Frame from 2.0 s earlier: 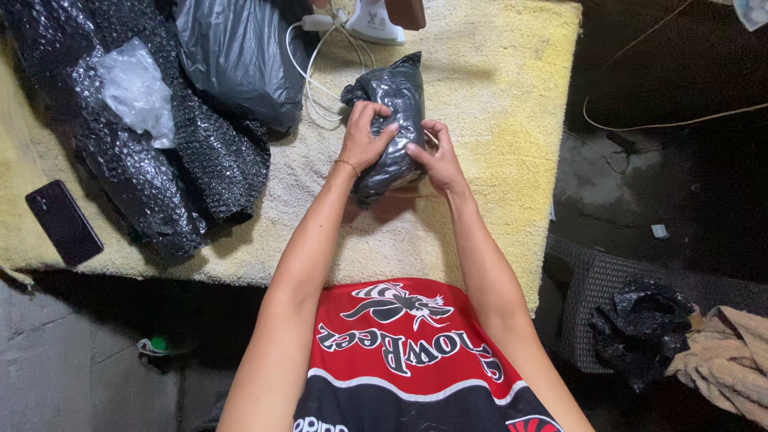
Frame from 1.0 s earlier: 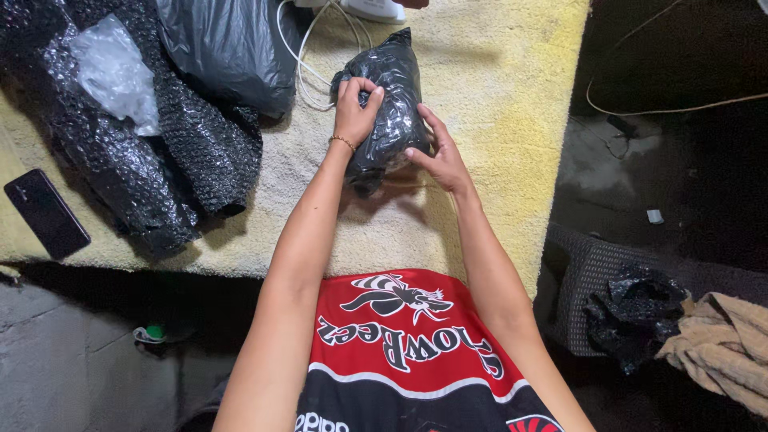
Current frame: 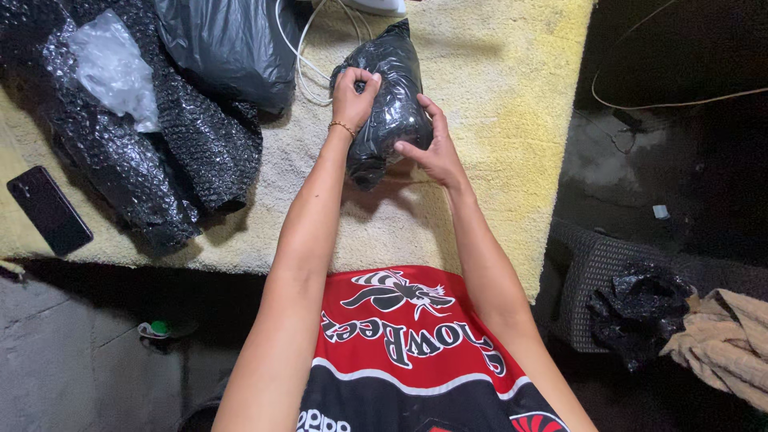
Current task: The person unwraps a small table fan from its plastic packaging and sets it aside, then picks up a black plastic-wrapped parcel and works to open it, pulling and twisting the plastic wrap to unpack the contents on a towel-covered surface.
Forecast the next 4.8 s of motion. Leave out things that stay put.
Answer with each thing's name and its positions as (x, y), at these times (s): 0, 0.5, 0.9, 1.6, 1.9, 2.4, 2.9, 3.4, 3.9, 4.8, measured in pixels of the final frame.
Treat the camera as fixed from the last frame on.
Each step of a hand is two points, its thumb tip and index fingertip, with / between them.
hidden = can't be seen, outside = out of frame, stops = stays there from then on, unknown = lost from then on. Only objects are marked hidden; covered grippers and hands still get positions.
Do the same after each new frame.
black plastic-wrapped parcel: (386, 102) (386, 102) (386, 101) (388, 99) (403, 91) (401, 86) (400, 86) (395, 86) (399, 107) (402, 106)
left hand: (381, 70)/(371, 75) (379, 69)/(369, 76) (379, 68)/(369, 75) (380, 66)/(371, 69) (401, 105)/(387, 57) (382, 84)/(383, 54) (384, 90)/(385, 59) (377, 83)/(383, 56) (374, 69)/(369, 66) (394, 105)/(391, 72)
right hand: (395, 148)/(419, 96) (396, 143)/(421, 94) (397, 154)/(423, 93) (399, 128)/(422, 91) (425, 98)/(439, 77) (415, 115)/(439, 72) (414, 108)/(437, 75) (434, 88)/(435, 78) (443, 97)/(431, 90) (437, 101)/(430, 96)

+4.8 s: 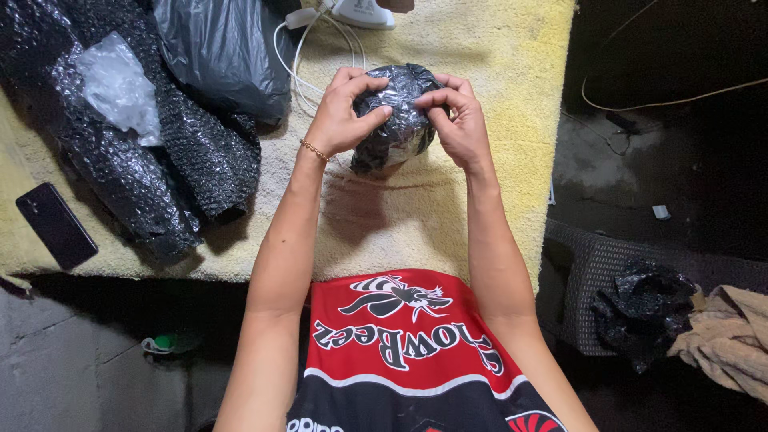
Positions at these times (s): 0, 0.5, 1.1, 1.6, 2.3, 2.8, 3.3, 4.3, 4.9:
left hand: (386, 114)/(382, 83) (383, 111)/(379, 80) (378, 98)/(373, 72) (386, 102)/(377, 77) (385, 106)/(381, 78) (396, 104)/(381, 78) (386, 81)/(383, 73) (368, 66)/(358, 74) (388, 103)/(363, 63)
right hand: (427, 108)/(420, 104) (425, 109)/(414, 99) (413, 117)/(415, 109) (404, 112)/(416, 101) (410, 105)/(418, 99) (414, 99)/(419, 96) (412, 100)/(414, 90) (400, 129)/(408, 72) (400, 115)/(413, 74)

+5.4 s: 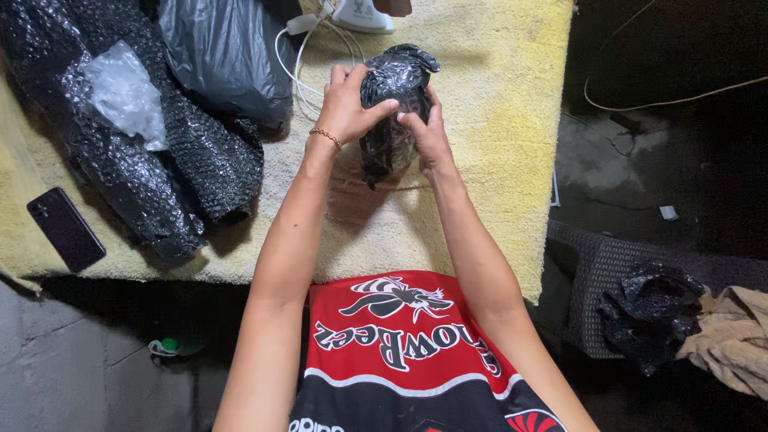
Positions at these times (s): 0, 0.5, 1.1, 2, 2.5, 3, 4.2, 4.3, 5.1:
black plastic-wrapped parcel: (394, 110) (386, 113) (382, 117) (378, 118) (376, 117) (377, 123) stops
left hand: (394, 107)/(370, 69) (377, 96)/(354, 77) (355, 91)/(345, 94) (347, 94)/(339, 98) (344, 89)/(331, 96) (382, 134)/(377, 95) (373, 140)/(369, 94) (374, 139)/(368, 93) (374, 128)/(363, 88)
right hand: (403, 120)/(426, 85) (397, 124)/(419, 86) (404, 140)/(420, 99) (404, 147)/(418, 104) (415, 152)/(421, 109) (408, 149)/(420, 112) (411, 153)/(417, 115) (407, 146)/(419, 115) (411, 144)/(425, 113)

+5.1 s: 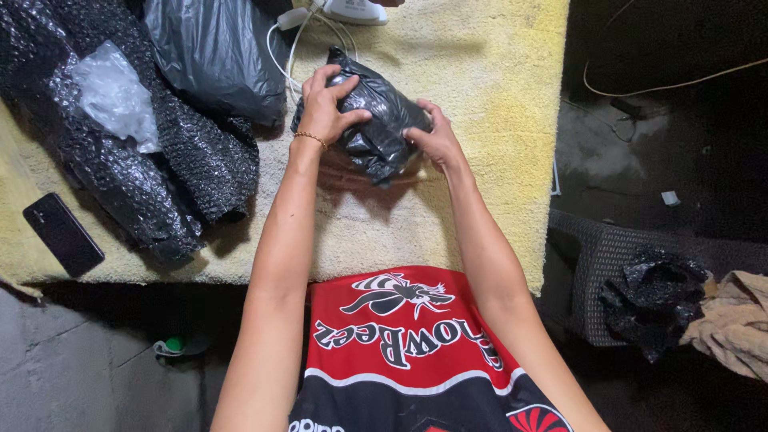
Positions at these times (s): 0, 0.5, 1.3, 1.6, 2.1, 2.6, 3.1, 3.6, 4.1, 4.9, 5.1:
black plastic-wrapped parcel: (372, 116) (375, 112) (374, 113) (368, 113) (365, 110) (365, 113) (397, 115) (403, 112) (402, 106) (396, 98) (396, 98)
left hand: (369, 119)/(356, 79) (366, 109)/(351, 73) (355, 102)/(335, 73) (384, 115)/(332, 70) (379, 110)/(329, 65) (396, 139)/(346, 67) (408, 140)/(378, 67) (415, 130)/(386, 67) (389, 90)/(381, 67) (377, 115)/(374, 108) (376, 110)/(375, 108)
right hand: (406, 135)/(420, 102) (404, 139)/(430, 93) (405, 136)/(420, 78) (405, 136)/(415, 78) (403, 131)/(412, 76) (405, 122)/(423, 81) (416, 104)/(429, 69) (416, 110)/(429, 67) (418, 98)/(435, 74) (399, 110)/(412, 84) (398, 114)/(412, 86)

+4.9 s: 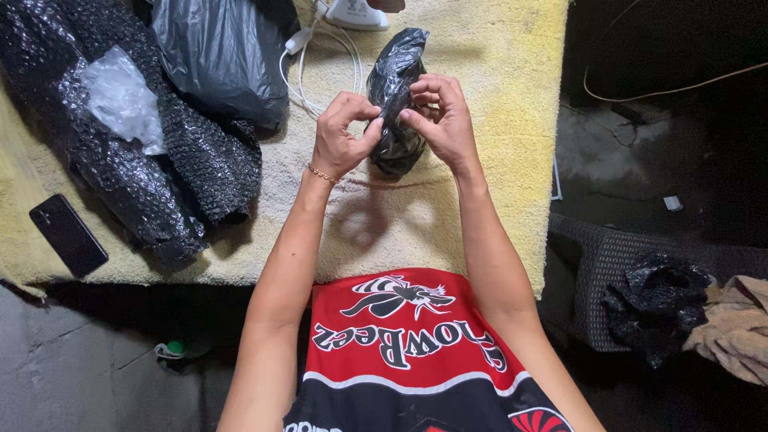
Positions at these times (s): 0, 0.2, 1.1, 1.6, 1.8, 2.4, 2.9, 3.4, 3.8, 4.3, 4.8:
black plastic-wrapped parcel: (396, 104) (396, 104) (380, 110) (367, 115) (363, 116) (365, 120) (361, 117) (358, 117) (372, 116) (389, 118) (391, 145)
left hand: (378, 121)/(374, 113) (377, 116)/(376, 114) (364, 74)/(352, 86) (324, 81)/(328, 103) (313, 82)/(323, 103) (316, 90)/(335, 96) (314, 89)/(333, 92) (314, 90)/(329, 106) (332, 93)/(339, 113) (377, 93)/(374, 82) (379, 82)/(376, 86)
right hand: (400, 115)/(412, 90) (398, 119)/(412, 92) (386, 129)/(402, 93) (371, 153)/(396, 87) (371, 152)/(395, 88) (373, 128)/(394, 87) (378, 135)/(380, 125) (385, 123)/(384, 123) (398, 115)/(395, 106) (405, 112)/(399, 84) (396, 100)/(389, 82)

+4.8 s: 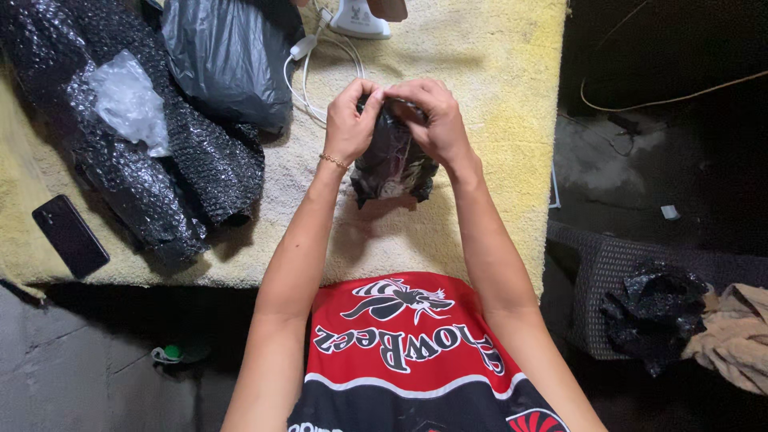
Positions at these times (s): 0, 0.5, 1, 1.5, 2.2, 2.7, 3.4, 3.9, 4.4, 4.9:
black plastic-wrapped parcel: (392, 154) (396, 147) (401, 152) (398, 169) (396, 176) (409, 155) (415, 154) (410, 141) (400, 153) (398, 155)
left hand: (381, 92)/(378, 96) (389, 71)/(384, 74) (396, 71)/(390, 74) (396, 87)/(389, 90) (382, 94)/(376, 98) (366, 91)/(367, 91) (409, 99)/(400, 101) (382, 85)/(372, 87) (362, 100)/(359, 100) (355, 102)/(351, 112)
right hand: (398, 109)/(391, 93) (404, 102)/(401, 93) (422, 111)/(424, 110) (416, 130)/(403, 117) (406, 135)/(405, 129) (410, 121)/(432, 79) (416, 110)/(426, 113) (429, 98)/(430, 101) (408, 135)/(417, 106) (424, 126)/(420, 116)

